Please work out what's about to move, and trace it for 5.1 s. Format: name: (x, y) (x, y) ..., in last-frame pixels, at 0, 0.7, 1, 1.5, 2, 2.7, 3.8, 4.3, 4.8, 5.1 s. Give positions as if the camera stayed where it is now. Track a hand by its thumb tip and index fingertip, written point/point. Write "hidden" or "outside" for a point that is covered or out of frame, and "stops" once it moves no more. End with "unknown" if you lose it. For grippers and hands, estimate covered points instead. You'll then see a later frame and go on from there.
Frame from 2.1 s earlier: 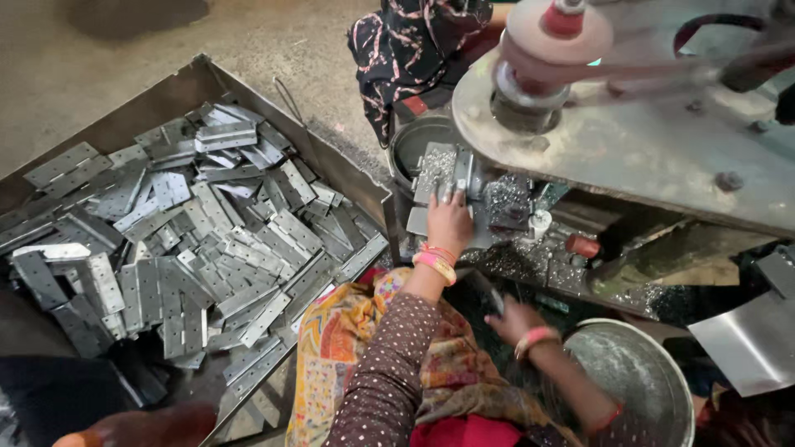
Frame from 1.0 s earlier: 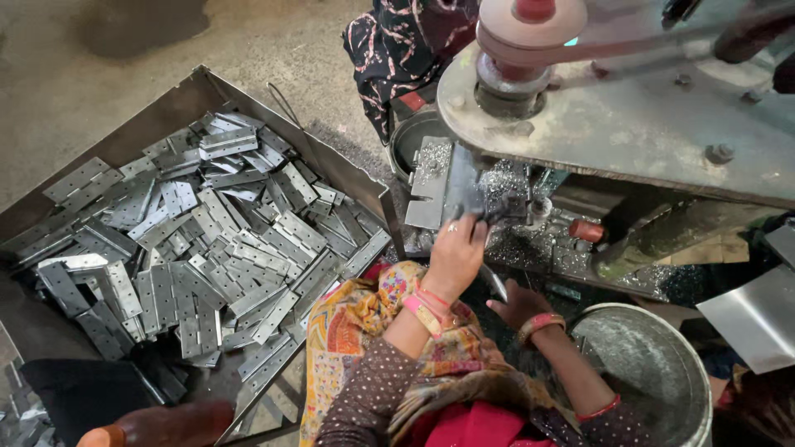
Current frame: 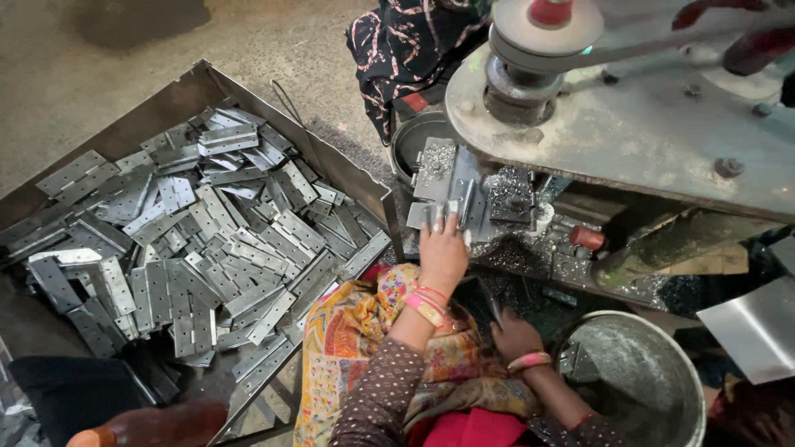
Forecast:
steel hinge: (461, 209) (464, 196) (465, 184) (464, 181) (471, 182) hidden hidden hidden hidden hidden
steel hinge: hidden hidden hidden hidden hidden (245, 252) (472, 204) (466, 207) (470, 188) (468, 189)
metal drill press lever: (493, 305) (494, 305) (500, 290) (498, 293) (503, 304) (539, 284) (502, 289) (498, 306) (504, 300) (503, 307)
left hand: (465, 241)/(456, 228) (468, 229)/(461, 225) (473, 226)/(468, 222) (470, 221)/(466, 211) (477, 228)/(474, 227) (268, 263)/(254, 237) (480, 248)/(483, 233) (470, 242)/(462, 235) (477, 222)/(468, 217) (473, 230)/(465, 224)
right hand: (491, 321)/(506, 314) (491, 324)/(505, 315) (492, 315)/(510, 301) (493, 317)/(511, 305) (496, 322)/(504, 303) (523, 304)/(539, 279) (498, 312)/(517, 305) (497, 322)/(512, 317) (501, 317)/(518, 309) (498, 322)/(513, 310)

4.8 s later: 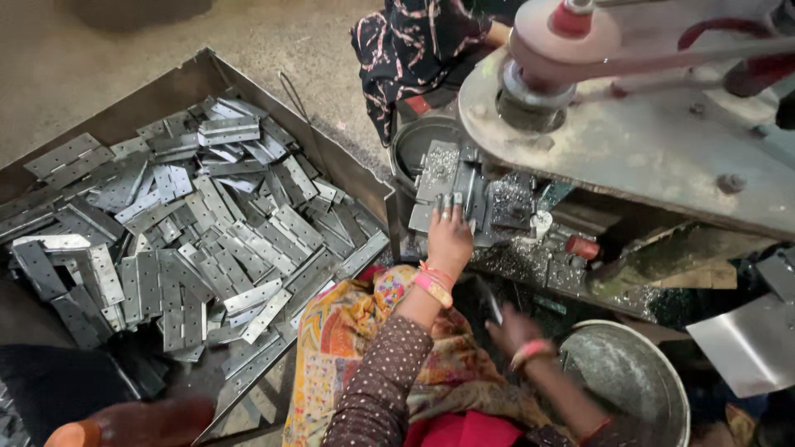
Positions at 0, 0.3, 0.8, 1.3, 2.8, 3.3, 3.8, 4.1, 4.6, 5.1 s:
steel hinge: (465, 192) (463, 194) (465, 184) (466, 182) (462, 215) (461, 211) (462, 198) (464, 194) (464, 188) (466, 181)
left hand: (470, 226)/(461, 221) (465, 234)/(458, 228) (472, 229)/(466, 220) (472, 209)/(464, 209) (466, 254)/(455, 235) (461, 247)/(456, 235) (465, 229)/(458, 222) (468, 235)/(465, 226) (470, 228)/(465, 221) (472, 227)/(468, 211)

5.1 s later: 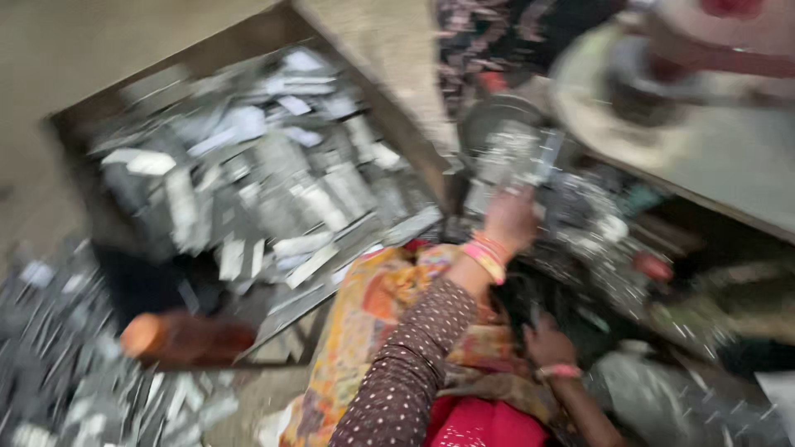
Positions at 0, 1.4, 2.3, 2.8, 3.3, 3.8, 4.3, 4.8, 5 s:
steel hinge: (313, 264) (421, 212) (531, 198) (532, 183) (537, 180) (535, 174) (534, 181) (538, 204) (538, 181)
metal drill press lever: (534, 313) (546, 298) (525, 310) (526, 309) (530, 307) (535, 298) (540, 302) (537, 296) (536, 295)
left hand: (533, 217)/(531, 200) (405, 223)/(407, 200) (520, 235)/(515, 222) (530, 217)/(522, 211) (533, 221)/(527, 216) (527, 210)/(524, 205) (528, 225)/(524, 219) (532, 251)/(536, 238) (537, 231)/(541, 218)
right hand: (523, 322)/(539, 322) (533, 316)/(556, 313) (516, 322)/(532, 318) (520, 323)/(537, 320) (522, 321)/(541, 318) (524, 321)/(546, 317) (531, 311)/(549, 308) (528, 306)/(544, 302) (526, 307)/(540, 303)

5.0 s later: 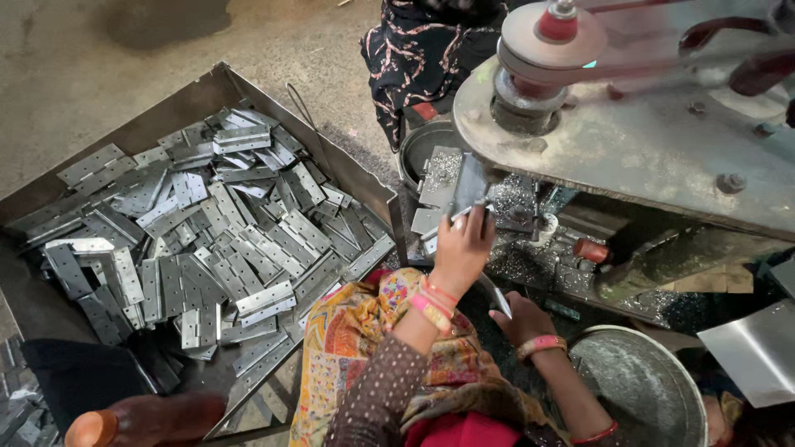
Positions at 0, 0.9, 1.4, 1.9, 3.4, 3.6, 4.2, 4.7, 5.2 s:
steel hinge: hidden hidden hidden hidden (275, 229) (284, 224) (394, 244) (478, 224) (476, 212)
metal drill press lever: (499, 299) (495, 313) (496, 320) (501, 311) (544, 297) (548, 300) (513, 305) (505, 302) (502, 317)
left hand: (481, 238)/(482, 225) (471, 250)/(463, 238) (474, 232)/(468, 225) (481, 231)/(474, 230) (297, 233)/(292, 223) (301, 229)/(291, 220) (391, 273)/(396, 255) (480, 254)/(475, 242) (485, 247)/(476, 235)
right hand: (491, 312)/(504, 306) (491, 332)/(506, 329) (493, 331)/(509, 328) (495, 328)/(512, 320) (529, 320)/(553, 304) (534, 321)/(558, 306) (505, 325)/(528, 318) (497, 325)/(517, 314) (499, 329)/(513, 325)

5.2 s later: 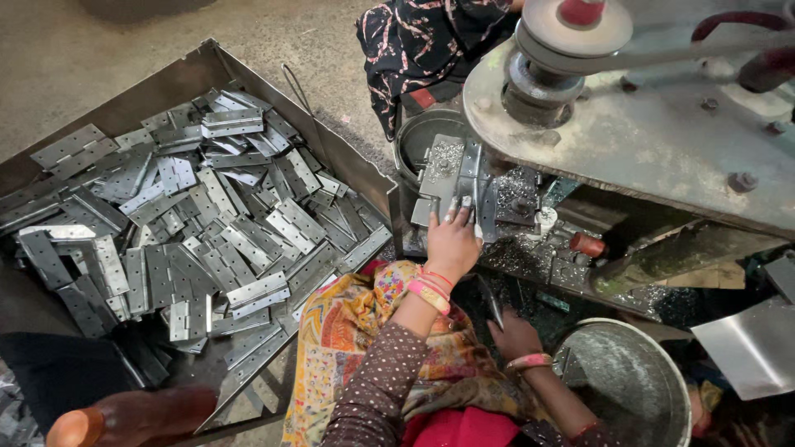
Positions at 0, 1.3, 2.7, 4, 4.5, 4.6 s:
steel hinge: (471, 202) (472, 189) (474, 179) (472, 198) (459, 212) (467, 214)
left hand: (478, 238)/(470, 225) (474, 222)/(466, 218) (476, 224)/(472, 221) (485, 245)/(487, 232) (470, 248)/(452, 227) (474, 254)/(459, 236)

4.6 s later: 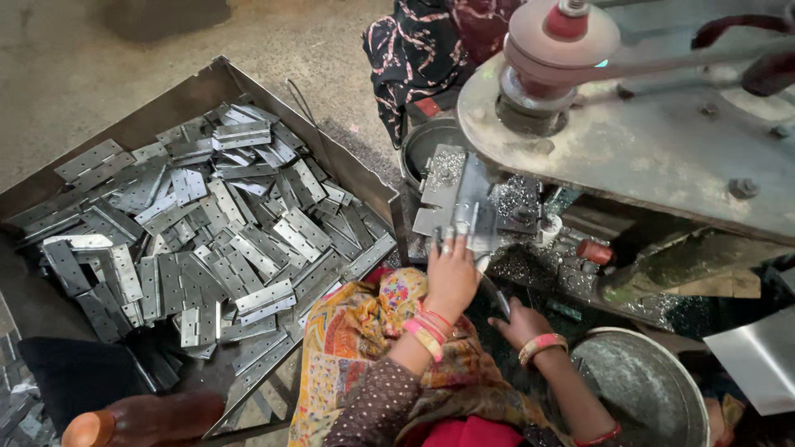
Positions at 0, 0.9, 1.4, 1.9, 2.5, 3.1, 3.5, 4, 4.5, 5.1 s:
steel hinge: (471, 221) (471, 212) (472, 199) (472, 192) (473, 187) (482, 216) hidden hidden hidden hidden
steel hinge: hidden hidden hidden hidden hidden hidden (269, 297) (271, 294) (386, 231) (475, 230)
metal drill press lever: (499, 300) (501, 304) (501, 297) (499, 312) (502, 313) (515, 313) (538, 293) (538, 298) (508, 304) (505, 299)
left hand: (479, 262)/(463, 243) (472, 252)/(465, 240) (474, 236)/(466, 232) (472, 244)/(467, 234) (479, 237)/(476, 229) (479, 235)/(475, 231) (296, 274)/(300, 258) (284, 289)/(286, 282) (369, 241)/(372, 228) (475, 260)/(467, 246)
right hand: (491, 320)/(513, 311) (495, 325)/(514, 318) (493, 324)/(514, 313) (494, 332)/(512, 320) (495, 331)/(515, 320) (501, 326)/(522, 319) (525, 313)/(544, 310) (526, 317)/(544, 312) (498, 323)/(519, 318) (494, 320)/(517, 313)

